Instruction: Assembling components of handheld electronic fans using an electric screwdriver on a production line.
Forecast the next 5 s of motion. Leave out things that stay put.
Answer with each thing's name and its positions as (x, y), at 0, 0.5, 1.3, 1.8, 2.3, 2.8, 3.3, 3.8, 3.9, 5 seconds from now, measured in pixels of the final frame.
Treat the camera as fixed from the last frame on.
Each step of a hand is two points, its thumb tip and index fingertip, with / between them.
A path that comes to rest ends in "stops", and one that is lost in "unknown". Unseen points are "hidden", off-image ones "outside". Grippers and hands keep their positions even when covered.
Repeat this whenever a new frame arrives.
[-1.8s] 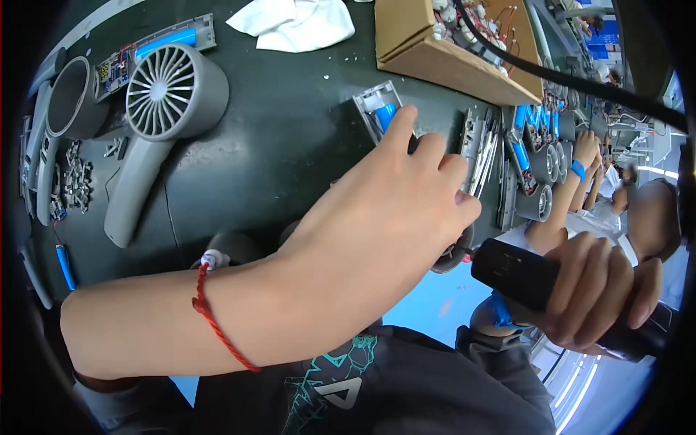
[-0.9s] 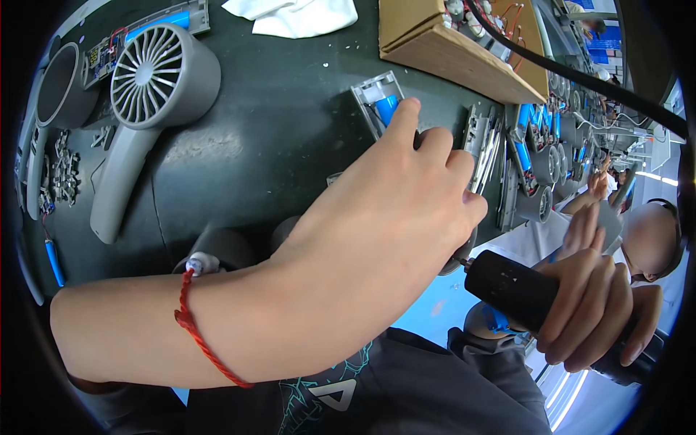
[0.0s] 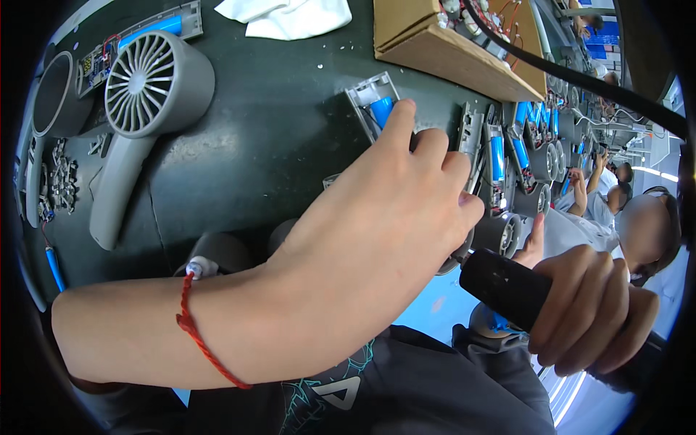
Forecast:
black electric screwdriver: (557, 313) (592, 316) (562, 309) (558, 312) (555, 320) (590, 317) (578, 316) (584, 309) (585, 308) (606, 310)
gray fan assembly with blue battery: (411, 163) (463, 203) (434, 193) (426, 191) (424, 189) (454, 195) hidden hidden (574, 427) (632, 183)
left hand: (398, 230)/(421, 205) (400, 245)/(444, 203) (400, 244)/(437, 203) (401, 247)/(434, 205) (402, 249)/(433, 212) (376, 210)/(419, 183) unknown
right hand: (597, 389)/(603, 367) (613, 359)/(640, 330) (585, 349)/(611, 344) (577, 366)/(615, 347) (602, 370)/(602, 366) (638, 341)/(638, 331) (594, 342)/(589, 313) (590, 337)/(585, 301) (590, 336)/(585, 301) (618, 338)/(616, 302)

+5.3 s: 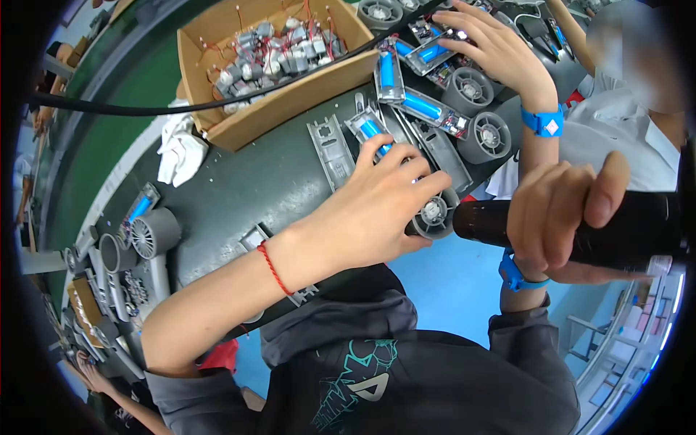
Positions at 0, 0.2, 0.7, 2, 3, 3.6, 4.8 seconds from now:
black electric screwdriver: (571, 228) (567, 233) (556, 232) (545, 251) (530, 248) (536, 248) (548, 236)
gray fan assembly with blue battery: (402, 174) (413, 177) (410, 175) (420, 175) (411, 173) stops
right hand: (641, 263)/(597, 199) (621, 256)/(608, 220) (623, 258)/(614, 233) (583, 312)/(599, 238) (545, 314)/(588, 279) (561, 313)/(592, 278) (600, 290)/(619, 218)

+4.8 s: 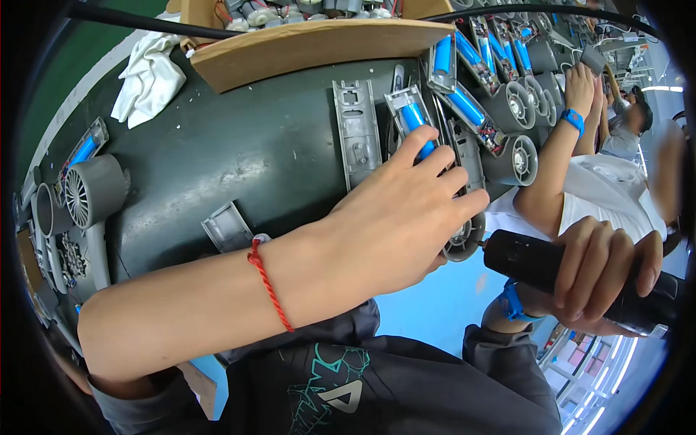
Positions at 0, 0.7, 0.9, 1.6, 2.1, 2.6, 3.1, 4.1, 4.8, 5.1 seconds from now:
black electric screwdriver: (576, 277) (574, 279) (575, 281) (619, 308) (579, 355) (574, 320) (497, 346) (488, 26) outside outside
gray fan assembly with blue battery: (437, 172) (438, 172) (439, 173) (424, 169) hidden (591, 274) (495, 40) hidden hidden hidden
right hand: (610, 332)/(641, 278) (619, 315)/(628, 305) (591, 330)/(615, 312) (647, 347)/(645, 305) (597, 366)/(575, 351) (602, 352)/(546, 313) (525, 373)/(464, 351) outside outside outside

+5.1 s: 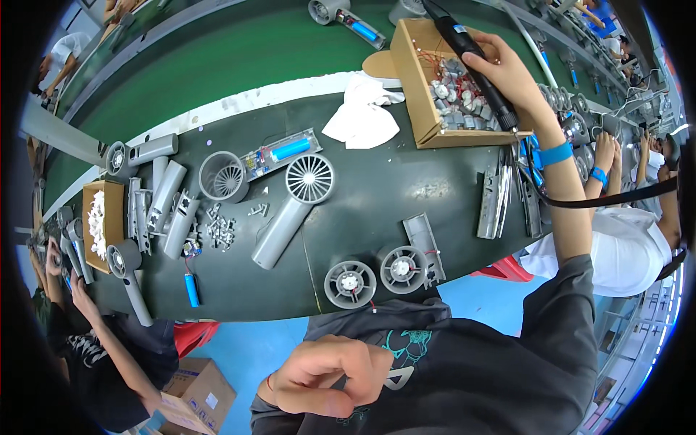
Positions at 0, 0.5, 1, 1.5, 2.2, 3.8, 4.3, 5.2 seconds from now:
black electric screwdriver: (478, 71) (478, 69) (473, 67) (497, 95) (493, 106) (556, 85) (503, 260) (448, 276)
cardboard box of motors: (459, 87) (459, 87) (459, 87) (458, 113) (450, 115) stops
left hand: (354, 412)/(353, 399) (383, 307)/(365, 259) (435, 214)/(450, 165) (429, 192)/(445, 174) (366, 305)/(352, 252) (386, 292)/(393, 243) (385, 294)/(383, 245) (386, 286)/(385, 247)
right hand: (466, 57)/(473, 37) (542, 133)/(541, 112) (482, 109)/(491, 88) (502, 134)/(510, 113) (432, 295)/(434, 245) (553, 68)/(549, 61) (616, 248)/(581, 192) (475, 326)/(508, 315)

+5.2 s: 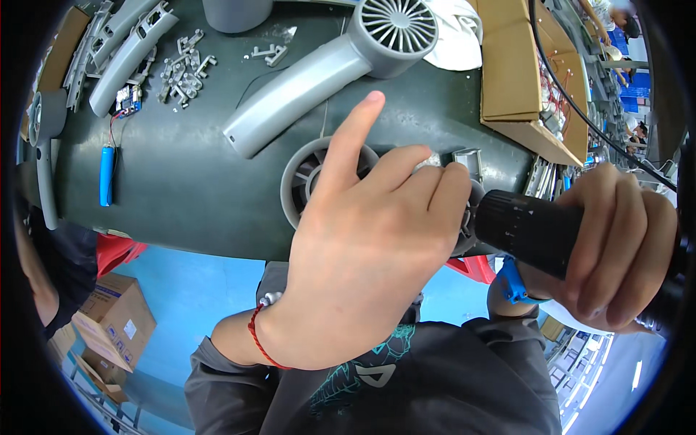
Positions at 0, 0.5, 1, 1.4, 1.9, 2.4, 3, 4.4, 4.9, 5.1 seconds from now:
black electric screwdriver: (576, 245) (575, 246) (605, 222) (624, 225) (610, 253) (578, 251) (582, 227) (554, 249) (575, 241) (582, 221)
round gray fan housing with motor: (448, 215) (450, 215) (400, 201) (370, 188) (370, 188) (410, 185) (422, 183) stops
left hand: (410, 243)/(446, 182) (416, 238)/(447, 180) (372, 241)/(415, 168) (465, 301)/(476, 238) (454, 321)/(462, 284) (380, 233)/(374, 168) (371, 212)/(369, 181) (366, 199)/(366, 187) (379, 222)/(377, 169) (378, 220)/(373, 179)
right hand: (610, 315)/(611, 309) (660, 303)/(655, 270) unknown

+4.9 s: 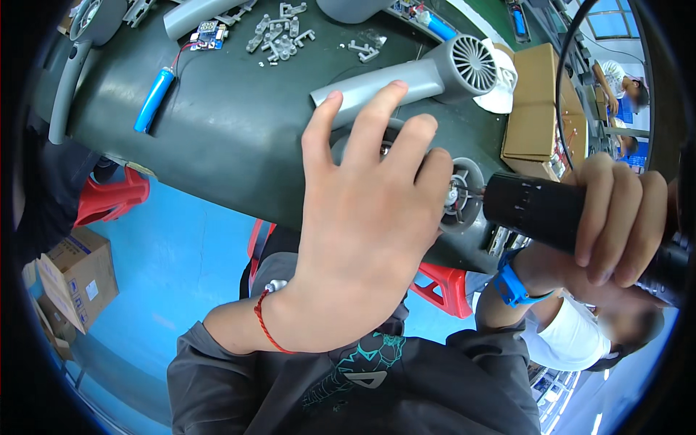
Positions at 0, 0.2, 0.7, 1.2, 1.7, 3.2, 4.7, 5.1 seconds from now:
black electric screwdriver: (582, 223) (585, 214) (583, 220) (591, 237) (608, 249) (600, 268) (578, 174) (609, 207)
round gray fan housing with motor: (455, 196) (455, 195) (449, 195) (450, 190) (461, 165) hidden (459, 207) (459, 207)
round gray fan housing with motor: (372, 152) (372, 152) (372, 152) (372, 152) (372, 152) hidden (405, 180) (407, 181)
left hand: (412, 221)/(431, 171) (417, 217)/(428, 178) (410, 228)/(432, 168) (444, 220)/(466, 186) (483, 195)/(483, 179) (472, 210)/(494, 169) (391, 213)/(416, 128) (421, 213)/(434, 139)

